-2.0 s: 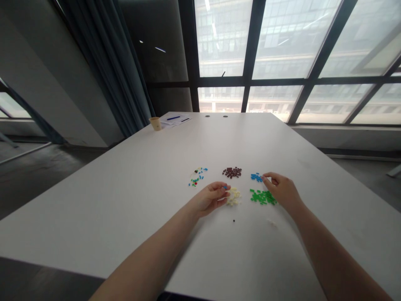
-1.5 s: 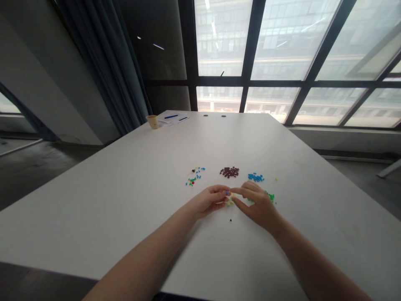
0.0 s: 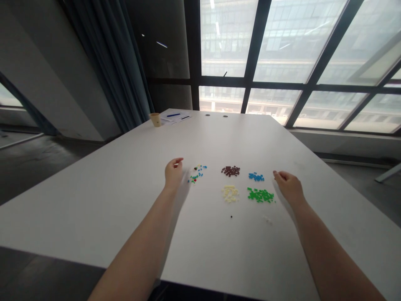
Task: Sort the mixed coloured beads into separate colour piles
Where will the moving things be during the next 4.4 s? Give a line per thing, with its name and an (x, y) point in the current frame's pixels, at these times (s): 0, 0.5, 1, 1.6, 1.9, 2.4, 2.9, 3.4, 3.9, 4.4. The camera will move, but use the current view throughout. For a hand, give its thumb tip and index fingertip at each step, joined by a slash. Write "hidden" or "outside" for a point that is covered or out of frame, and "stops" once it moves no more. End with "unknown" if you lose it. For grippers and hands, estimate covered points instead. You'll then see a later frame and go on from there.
pale pink bead: hidden hidden (211, 170) (223, 184) (229, 194) (241, 192) (268, 216) hidden hidden hidden
green bead: hidden hidden hidden hidden hidden hidden hidden hidden (191, 178) (216, 181)
left hand: (181, 162)/(183, 158) (190, 172)/(191, 172) (209, 170)/(209, 167) (222, 183)/(221, 178) (230, 193)/(230, 187) (232, 195)/(233, 190) (229, 187)/(229, 186) (186, 174)/(188, 172) (191, 177)/(192, 177) (217, 183)/(214, 179)
right hand: (275, 172)/(276, 181) (272, 174)/(274, 182) (270, 173)/(273, 182) (265, 173)/(267, 181) (241, 191)/(237, 188) (244, 192)/(242, 194) (271, 219)/(269, 218) (264, 187)/(278, 193) stops

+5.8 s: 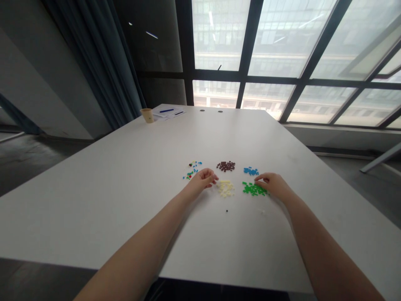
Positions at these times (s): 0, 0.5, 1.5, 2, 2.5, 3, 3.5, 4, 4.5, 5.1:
blue bead: (184, 178) (184, 178) (184, 178) (212, 172) (215, 178) (217, 181) (226, 190) (224, 197) (235, 181) (265, 170)
left hand: (218, 176)/(213, 178) (219, 177)/(215, 180) (184, 179)/(185, 177) (212, 174)/(209, 168) (217, 179)/(216, 177) (220, 183)/(215, 181) (229, 193)/(226, 190) (228, 201)/(227, 199) (227, 190)/(230, 187) (221, 179)/(222, 177)
right hand: (257, 181)/(256, 182) (250, 182)/(248, 181) (259, 173)/(257, 174) (257, 174)/(256, 176) (256, 175)/(255, 177) (255, 174)/(254, 177) (231, 191)/(226, 187) (227, 199)/(224, 200) (237, 181)/(233, 181) (265, 170)/(262, 169)

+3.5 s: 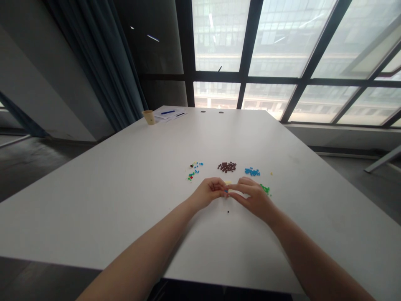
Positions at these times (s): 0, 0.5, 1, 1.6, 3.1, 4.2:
blue bead: (226, 191) (225, 198) (235, 182) (266, 171) hidden hidden
pale yellow bead: hidden hidden hidden hidden (189, 169) (220, 181)
left hand: (230, 194)/(226, 191) (229, 202)/(227, 200) (228, 192)/(231, 188) (221, 181)/(223, 178) (193, 169)/(191, 169) (219, 181)/(220, 181)
right hand: (231, 193)/(226, 189) (228, 200)/(225, 201) (238, 182)/(234, 182) (266, 170)/(263, 170) (268, 170)/(267, 170) (254, 173)/(250, 170)

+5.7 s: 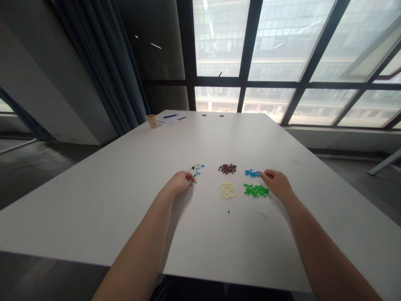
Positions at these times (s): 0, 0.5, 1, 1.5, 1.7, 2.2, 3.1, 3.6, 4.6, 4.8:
pale pink bead: hidden (195, 177) (225, 188) (229, 193) (229, 193) (245, 192) (261, 205) (261, 205) hidden hidden
left hand: (193, 186)/(196, 183) (196, 181)/(196, 180) (226, 191)/(224, 188) (229, 196)/(227, 193) (229, 193)/(228, 191) (230, 191)/(230, 188) (217, 177)/(217, 175) (214, 174)/(214, 173) (192, 179)/(193, 177) (192, 178)/(192, 178)
right hand: (260, 173)/(269, 182) (261, 172)/(270, 182) (268, 170)/(273, 179) (262, 170)/(267, 178) (242, 190)/(238, 185) (248, 195)/(245, 195) (264, 206)/(262, 206) (263, 207)/(264, 206) (261, 178)/(274, 186) (261, 179)/(274, 187)

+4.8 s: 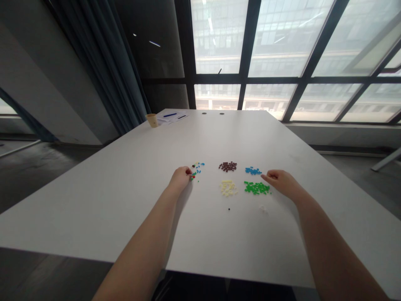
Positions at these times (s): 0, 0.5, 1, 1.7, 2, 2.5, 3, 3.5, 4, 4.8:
green bead: (191, 176) (212, 172) (218, 176) (226, 189) (256, 175) (265, 183) hidden hidden hidden hidden
blue bead: hidden hidden hidden hidden hidden hidden hidden (193, 173) (216, 177) (224, 189)
left hand: (192, 176)/(193, 176) (212, 174)/(212, 171) (218, 177)/(216, 166) (230, 190)/(228, 178) (223, 184)/(221, 174) (221, 181)/(219, 171) (184, 167)/(187, 166) (192, 175)/(193, 175) (216, 179)/(217, 177) (224, 189)/(226, 190)
right hand: (261, 176)/(274, 184) (257, 177)/(268, 186) (252, 180)/(263, 188) (229, 191)/(225, 190) (256, 176)/(254, 177) (266, 182)/(265, 183) (270, 172)/(273, 179) (268, 172)/(274, 180) (267, 172)/(273, 181) (264, 173)/(270, 181)

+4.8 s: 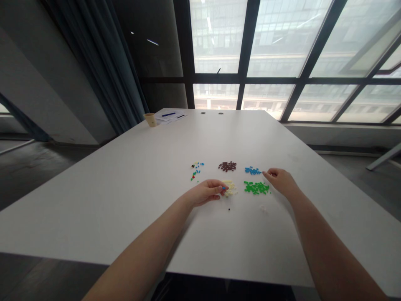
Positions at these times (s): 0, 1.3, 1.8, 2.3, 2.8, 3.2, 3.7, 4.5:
blue bead: (224, 189) (262, 170) hidden hidden hidden hidden hidden hidden
dark brown bead: (193, 166) (193, 166) (193, 166) (191, 167) (198, 164) (227, 182) (230, 189) (229, 188)
left hand: (224, 189)/(226, 190) (205, 167)/(204, 164) (180, 160)/(184, 157) (189, 169)/(193, 168) (200, 166)/(200, 166) (227, 183)/(229, 182) (231, 192)/(229, 191) (229, 190)/(228, 188)
right hand: (264, 173)/(269, 181) (263, 170)/(262, 171) (271, 173)/(266, 170) (268, 174)/(263, 171) (267, 172)/(262, 171) (265, 172)/(260, 171) (264, 172)/(259, 172) (232, 191)/(228, 188)

